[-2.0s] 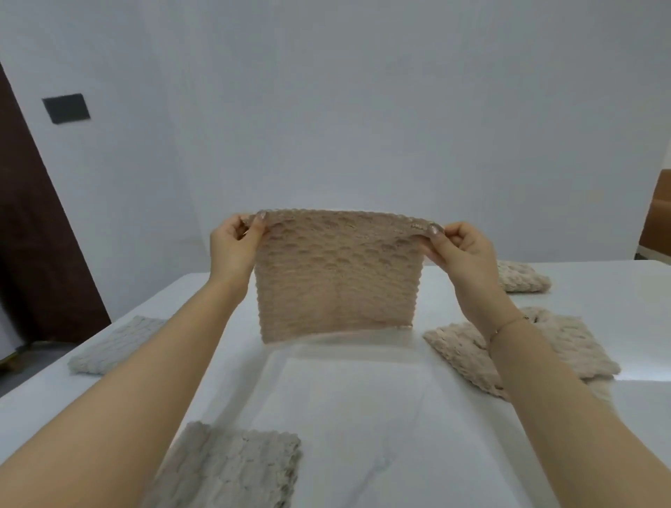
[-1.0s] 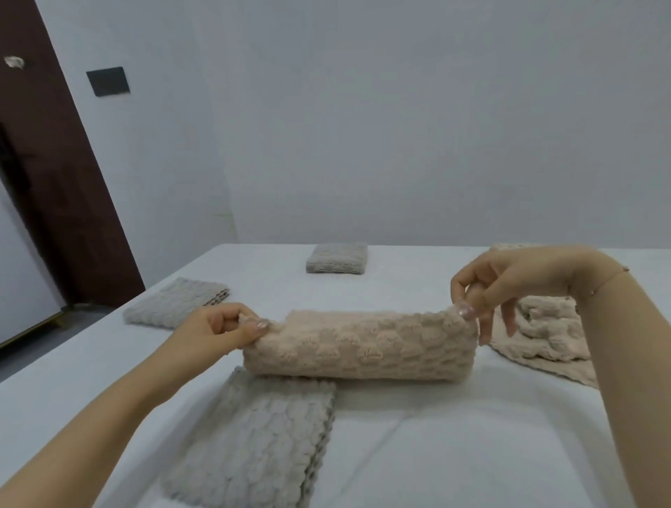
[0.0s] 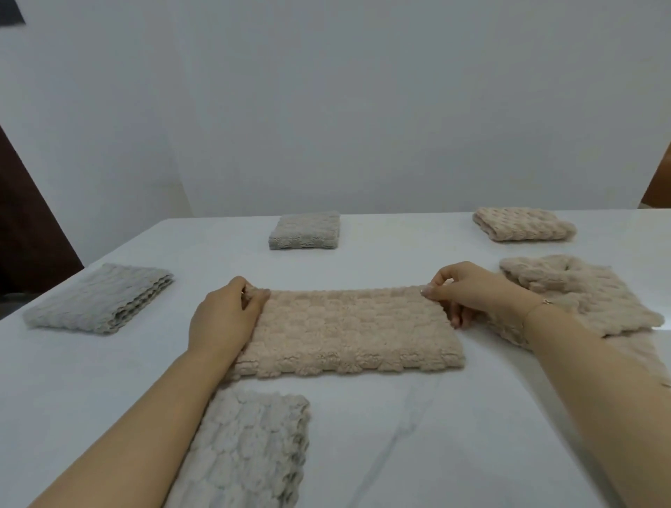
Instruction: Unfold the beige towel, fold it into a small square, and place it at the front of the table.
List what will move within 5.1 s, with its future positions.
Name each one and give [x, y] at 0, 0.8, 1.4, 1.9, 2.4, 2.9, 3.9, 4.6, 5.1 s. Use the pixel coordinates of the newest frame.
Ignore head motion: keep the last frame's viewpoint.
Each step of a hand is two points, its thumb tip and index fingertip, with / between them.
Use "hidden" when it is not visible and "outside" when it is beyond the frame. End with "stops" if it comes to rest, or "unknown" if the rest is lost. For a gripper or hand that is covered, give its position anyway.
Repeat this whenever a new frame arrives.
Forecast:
beige textured towel: [348, 331] [346, 327] [341, 329] [351, 327] [333, 329] [335, 323] [379, 323] [388, 317] [397, 322]
left hand: [264, 285]/[249, 304] [259, 267]/[247, 261] [309, 313]/[304, 286] [293, 302]/[276, 282] [260, 306]/[240, 324] [268, 310]/[253, 297] [358, 347]/[345, 302] [357, 353]/[360, 312] [351, 353]/[369, 332]
right hand: [420, 292]/[433, 299] [410, 262]/[410, 248] [367, 316]/[377, 283] [405, 310]/[411, 273] [392, 336]/[389, 289] [393, 335]/[391, 290] [411, 287]/[403, 310] [413, 272]/[421, 286] [424, 287]/[434, 304]

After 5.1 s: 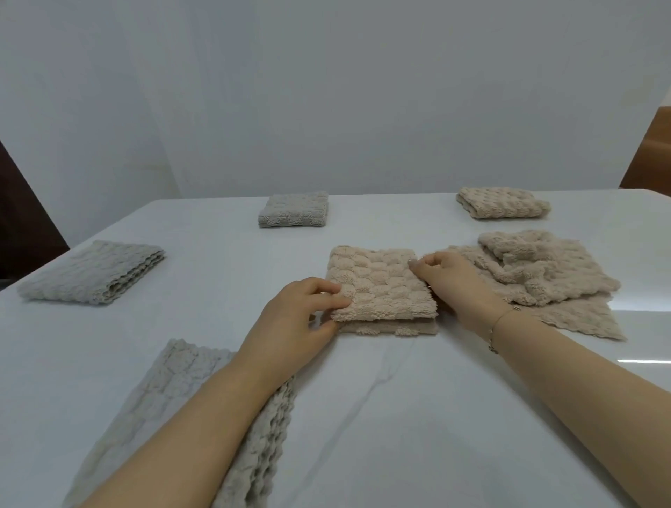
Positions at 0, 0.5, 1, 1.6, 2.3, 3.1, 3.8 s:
beige textured towel: [380, 290] [380, 293] [363, 298] [369, 295] [368, 268] [395, 269] [401, 274]
left hand: [335, 317]/[353, 298] [337, 288]/[346, 287] [354, 281]/[346, 257] [338, 276]/[343, 268] [360, 242]/[352, 219] [356, 282]/[345, 257] [367, 253]/[335, 243]
right hand: [405, 259]/[414, 274] [420, 254]/[426, 252] [375, 281]/[377, 256] [403, 258]/[400, 273] [390, 255]/[387, 235] [421, 241]/[409, 224] [421, 193]/[404, 211]

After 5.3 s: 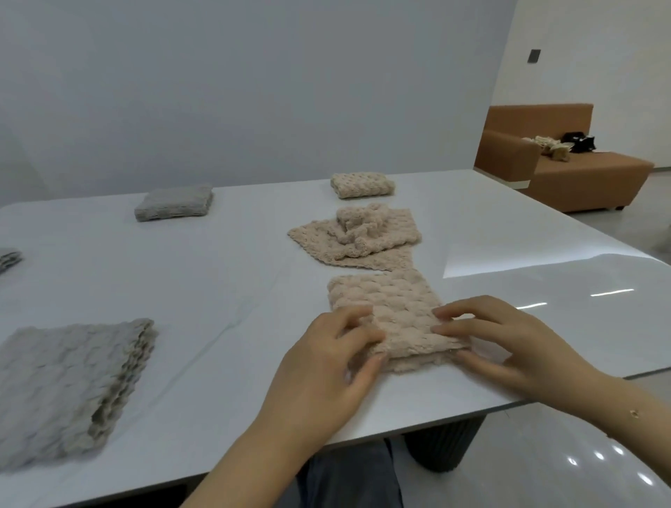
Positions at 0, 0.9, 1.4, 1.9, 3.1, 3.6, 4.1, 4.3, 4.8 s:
beige textured towel: [396, 314] [411, 325] [400, 325] stops
beige textured towel: [362, 237] [362, 237] [362, 237] [346, 227] [223, 236] [214, 227] [191, 209] [187, 200] [196, 173]
left hand: [390, 356]/[390, 338] [393, 320]/[384, 282] [347, 293]/[350, 258] [211, 239]/[222, 225] [190, 261]/[183, 262] [160, 224]/[162, 248] [84, 202]/[113, 206] [66, 190]/[99, 188] [87, 113]/[89, 122]
right hand: [453, 353]/[432, 328] [441, 332]/[424, 303] [401, 275]/[392, 265] [330, 244]/[337, 234] [238, 228]/[244, 225] [263, 251]/[261, 246] [243, 161]/[243, 175] [236, 147]/[250, 172] [264, 108]/[267, 116]

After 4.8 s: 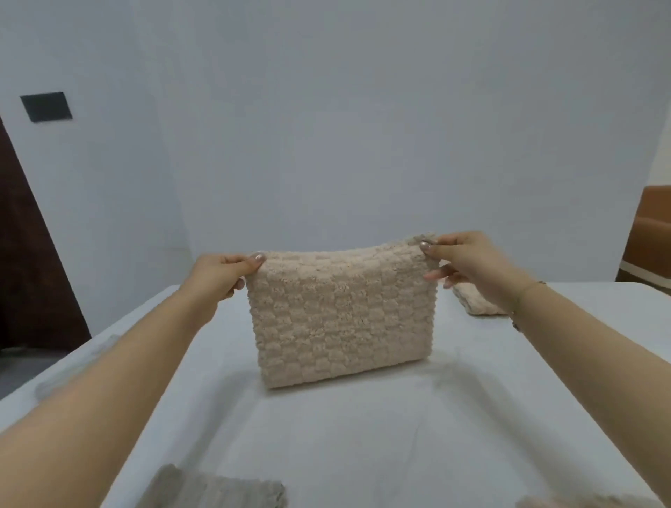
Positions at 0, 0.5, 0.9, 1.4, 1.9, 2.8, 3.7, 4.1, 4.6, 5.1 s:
beige textured towel: [344, 312] [354, 207] [362, 330] [374, 425] [373, 400] [370, 394] [368, 395] [366, 395] [356, 396] [352, 391]
left hand: [264, 256]/[263, 264] [265, 161]/[272, 167] [264, 311]/[276, 314] [276, 433]/[278, 453] [300, 352]/[288, 369] [293, 352]/[286, 366] [341, 385]/[337, 356] [318, 375]/[313, 350] [296, 374]/[279, 399] [307, 358]/[305, 363]
right hand: [420, 249]/[420, 254] [440, 156]/[430, 162] [462, 306]/[454, 319] [497, 458]/[538, 489] [438, 363]/[456, 381] [432, 352]/[444, 372] [395, 389]/[398, 356] [407, 382]/[414, 352] [407, 383]/[415, 353] [401, 383]/[392, 359]

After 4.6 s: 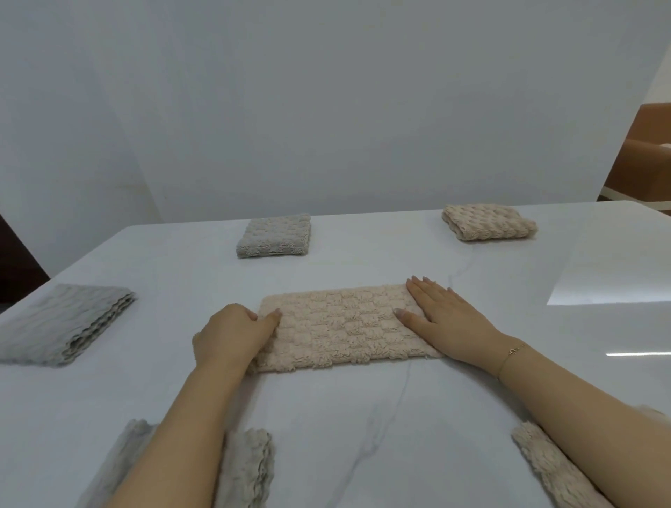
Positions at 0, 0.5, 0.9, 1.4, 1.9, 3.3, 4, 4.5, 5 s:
beige textured towel: [344, 327] [340, 322] [361, 322] [414, 320] [410, 312] [402, 322] [406, 319] [404, 324] [400, 295]
left hand: [276, 309]/[259, 336] [287, 291]/[285, 296] [309, 277]/[311, 274] [417, 276]/[422, 270] [411, 357]/[411, 296] [387, 306]/[376, 280] [350, 280]/[342, 296] [373, 312]/[363, 301] [373, 294]/[372, 252]
right hand: [399, 311]/[407, 279] [394, 311]/[383, 286] [392, 301]/[375, 304] [430, 267]/[424, 289] [422, 284]/[423, 279] [410, 301]/[407, 276] [423, 283]/[418, 279] [405, 306]/[388, 263] [435, 274]/[419, 260]

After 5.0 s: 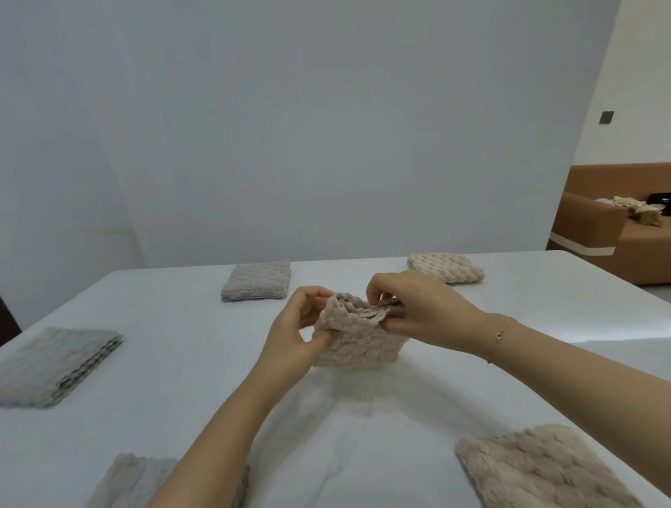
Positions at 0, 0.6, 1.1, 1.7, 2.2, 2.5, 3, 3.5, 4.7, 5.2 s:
beige textured towel: [359, 333] [387, 355] [378, 350] [397, 324] [453, 337] [461, 355] [466, 357] [465, 356] [463, 353] [459, 354]
left hand: [338, 333]/[335, 298] [342, 345]/[344, 331] [352, 308]/[342, 294] [364, 307]/[358, 306] [417, 301]/[416, 314] [429, 339]/[401, 337] [429, 352]/[417, 360] [435, 332]/[441, 335] [426, 338]/[430, 340] [420, 352]/[404, 344]
right hand: [386, 316]/[373, 304] [386, 329]/[360, 310] [380, 335]/[385, 319] [404, 306]/[396, 298] [476, 315]/[462, 320] [500, 341]/[504, 347] [494, 351]/[506, 360] [497, 362]/[505, 370] [494, 344]/[495, 344] [497, 365]/[496, 371]

